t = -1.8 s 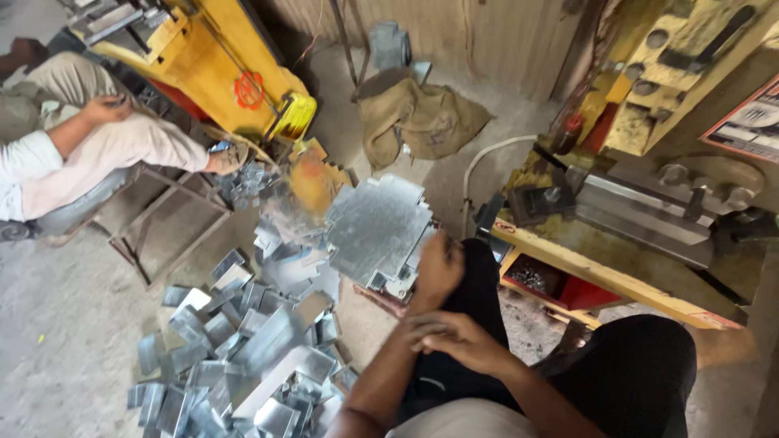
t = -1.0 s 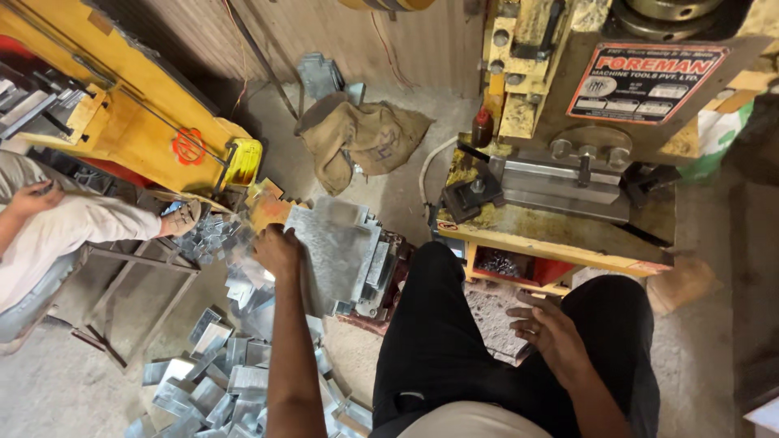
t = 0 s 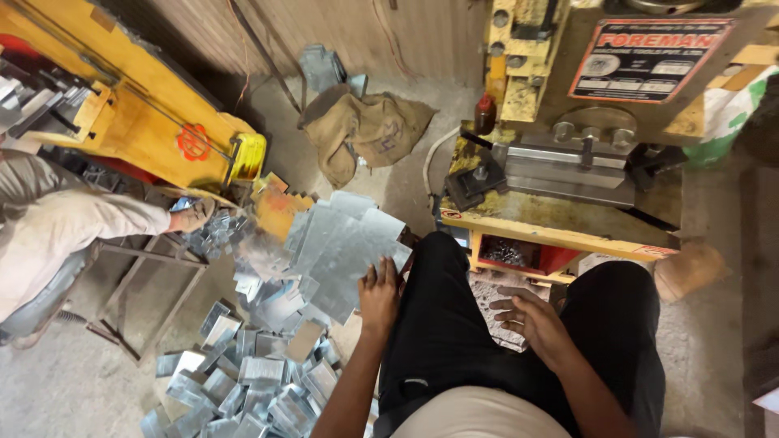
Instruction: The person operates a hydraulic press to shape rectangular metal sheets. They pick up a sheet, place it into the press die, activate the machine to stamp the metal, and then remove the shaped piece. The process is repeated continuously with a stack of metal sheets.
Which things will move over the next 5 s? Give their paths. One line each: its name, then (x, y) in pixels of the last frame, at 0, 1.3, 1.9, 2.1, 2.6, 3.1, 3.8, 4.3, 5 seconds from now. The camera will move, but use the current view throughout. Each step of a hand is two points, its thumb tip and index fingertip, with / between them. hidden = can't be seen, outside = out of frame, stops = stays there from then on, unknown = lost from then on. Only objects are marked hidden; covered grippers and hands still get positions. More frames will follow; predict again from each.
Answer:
notched galvanized metal sheet: (346, 255) (557, 222) (570, 206) (571, 196) (553, 219) (561, 215) (567, 199) (568, 198) (595, 196)
left hand: (401, 282)/(387, 257) (495, 241)/(505, 235) (477, 214)/(507, 221) (478, 217)/(506, 212) (531, 256)/(526, 230) (506, 237)/(507, 224) (504, 229)/(500, 210) (494, 221)/(509, 227) (523, 230)/(539, 225)
right hand: (516, 300)/(501, 295) (606, 246)/(617, 227) (675, 239)/(634, 218) (667, 214)/(625, 214) (567, 327)/(548, 319) (609, 268)/(620, 244) (622, 258)/(635, 235) (661, 246)/(628, 232) (632, 239)/(639, 226)

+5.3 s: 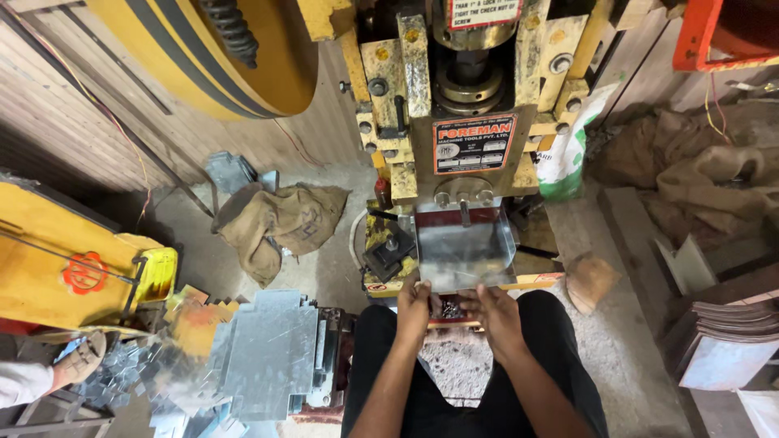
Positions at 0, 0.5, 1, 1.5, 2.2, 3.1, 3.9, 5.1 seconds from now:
notched galvanized metal sheet: (464, 251) (464, 252) (465, 244) (489, 307) (461, 244) (466, 245) outside hidden
notched galvanized metal sheet: (270, 354) (270, 354) (270, 354) (270, 354) (270, 354) (270, 354) (270, 354) (368, 338)
left hand: (427, 281)/(427, 269) (440, 321)/(455, 319) (467, 255)/(472, 274) (425, 293)/(442, 296) (431, 276)/(414, 249) (439, 283)/(415, 251) (357, 346)/(346, 337) (330, 342)/(333, 338)
right hand: (478, 285)/(470, 285) (475, 287)/(471, 289) (522, 292)/(493, 285) (536, 272)/(499, 276) (486, 270)/(510, 244) (508, 262)/(512, 246) outside (469, 338)/(452, 346)

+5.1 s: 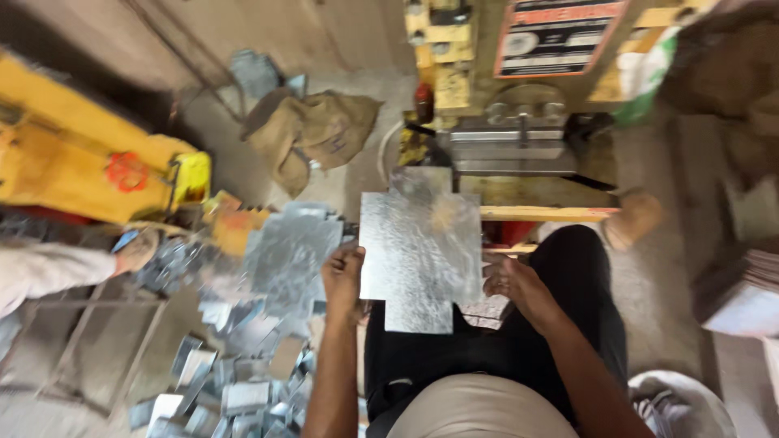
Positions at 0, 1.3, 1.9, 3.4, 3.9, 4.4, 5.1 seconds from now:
notched galvanized metal sheet: (420, 249) (509, 187) (538, 175) (502, 148) (505, 165) (513, 152) (558, 170)
left hand: (361, 251)/(364, 248) (433, 198)/(457, 201) (456, 202)/(478, 193) (447, 189)/(451, 182) (447, 199)/(454, 191) (417, 190)/(450, 188) (484, 205)/(508, 203)
right hand: (505, 259)/(485, 266) (601, 193)/(563, 200) (592, 202)/(588, 200) (556, 186)/(558, 162) (571, 188)/(563, 176) (600, 169)/(562, 178) (607, 197)/(598, 188)

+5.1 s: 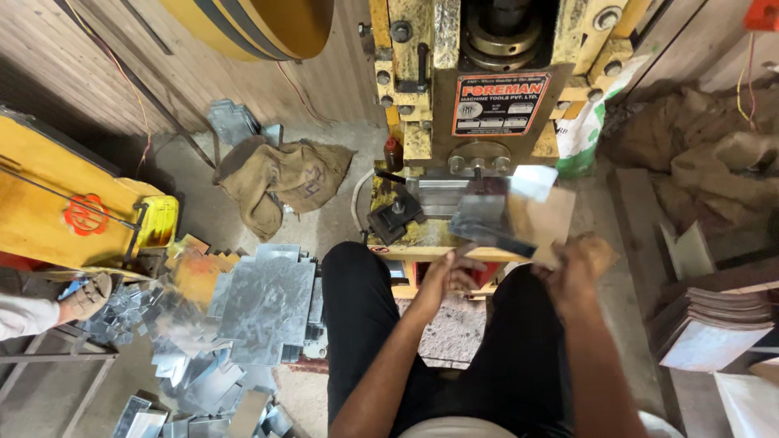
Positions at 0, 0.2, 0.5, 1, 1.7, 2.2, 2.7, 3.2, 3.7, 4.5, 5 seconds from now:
notched galvanized metal sheet: (514, 217) (489, 223) (485, 225) (470, 218) (474, 215) (480, 202) (474, 238) (478, 197) (481, 199) (381, 274) outside
left hand: (448, 250)/(471, 248) (450, 254)/(456, 244) (468, 277)/(446, 249) (430, 257)/(419, 237) (457, 289)/(460, 286) (475, 229)/(481, 247) (394, 238)/(428, 231) (433, 228)/(426, 212) (437, 233)/(410, 216) (397, 312)/(396, 300) (307, 286)/(277, 279)
right hand: (557, 242)/(549, 234) (499, 273)/(484, 271) (503, 262)/(498, 270) (478, 259)/(474, 260) (483, 257)/(479, 254) (534, 251)/(506, 254) (508, 249)/(520, 227) (496, 228)/(524, 194) (498, 227)/(536, 198) (432, 276)/(434, 258) (365, 350)/(348, 353)

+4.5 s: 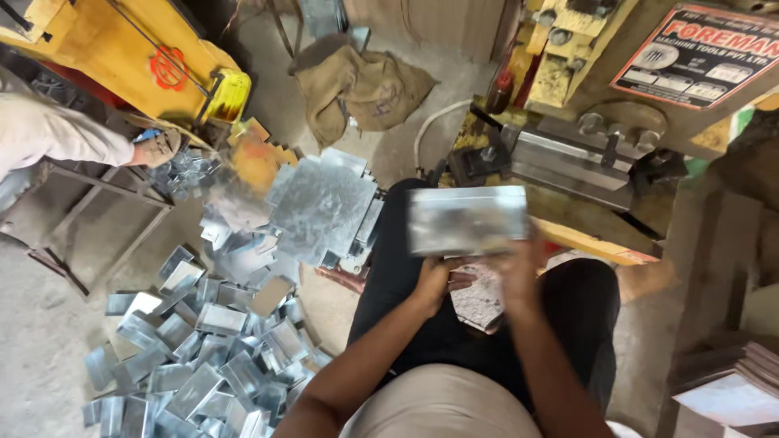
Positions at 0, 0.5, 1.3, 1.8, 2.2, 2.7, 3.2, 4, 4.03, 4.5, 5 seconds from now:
notched galvanized metal sheet: (467, 220) (284, 393) hidden hidden hidden hidden hidden hidden hidden hidden hidden
notched galvanized metal sheet: (321, 209) (321, 209) (345, 178) (534, 229) (561, 211) (569, 210) (586, 190) (562, 218) (565, 217) (575, 196) (581, 191)
left hand: (459, 262)/(460, 251) (381, 206)/(355, 189) (341, 191)/(338, 190) (494, 199)/(500, 202) (510, 224)/(511, 218) (504, 202)/(519, 209) (492, 188)/(520, 197) (537, 236)/(536, 212) (535, 229)/(535, 210) (516, 218)/(525, 210) (498, 190)/(521, 202)
right hand: (515, 241)/(522, 223) (431, 287)/(412, 283) (525, 285)/(508, 277) (573, 285)/(587, 265) (627, 254)/(637, 235) (652, 241)/(636, 226) (707, 241)/(657, 224) (659, 293)/(638, 284) (659, 284)/(648, 274) (633, 253)/(640, 232) (683, 242)/(649, 228)

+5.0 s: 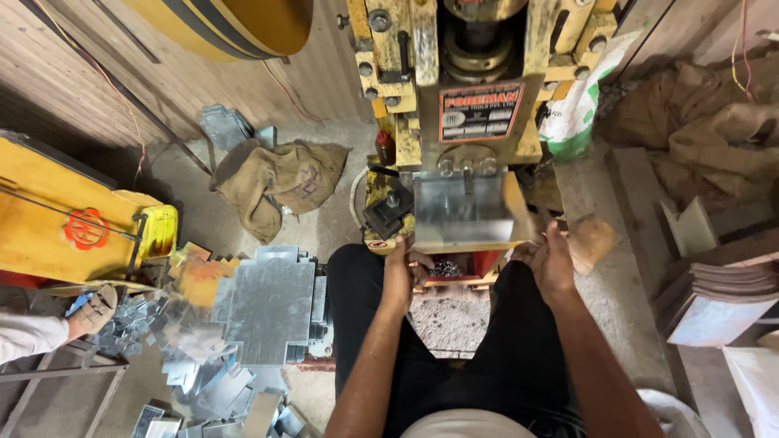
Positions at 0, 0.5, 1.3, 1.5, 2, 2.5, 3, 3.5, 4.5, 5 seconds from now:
notched galvanized metal sheet: (470, 211) (492, 211) (463, 213) (463, 210) (470, 195) (475, 227) (464, 200) (469, 191) (435, 246) outside
left hand: (397, 239)/(423, 240) (421, 241)/(445, 247) (424, 247)/(418, 230) (425, 254)/(427, 245) (451, 245)/(448, 236) (455, 250)/(464, 263) (434, 242)/(413, 220) (431, 223)/(414, 210) (422, 293)/(408, 275) (321, 274)/(300, 270)
right hand: (553, 225)/(529, 221) (529, 225)/(532, 214) (470, 252)/(465, 255) (468, 248)/(462, 251) (486, 249)/(475, 249) (551, 235)/(511, 232) (484, 232)/(516, 204) (493, 221)/(520, 191) (487, 242)/(493, 226) (365, 338)/(350, 343)

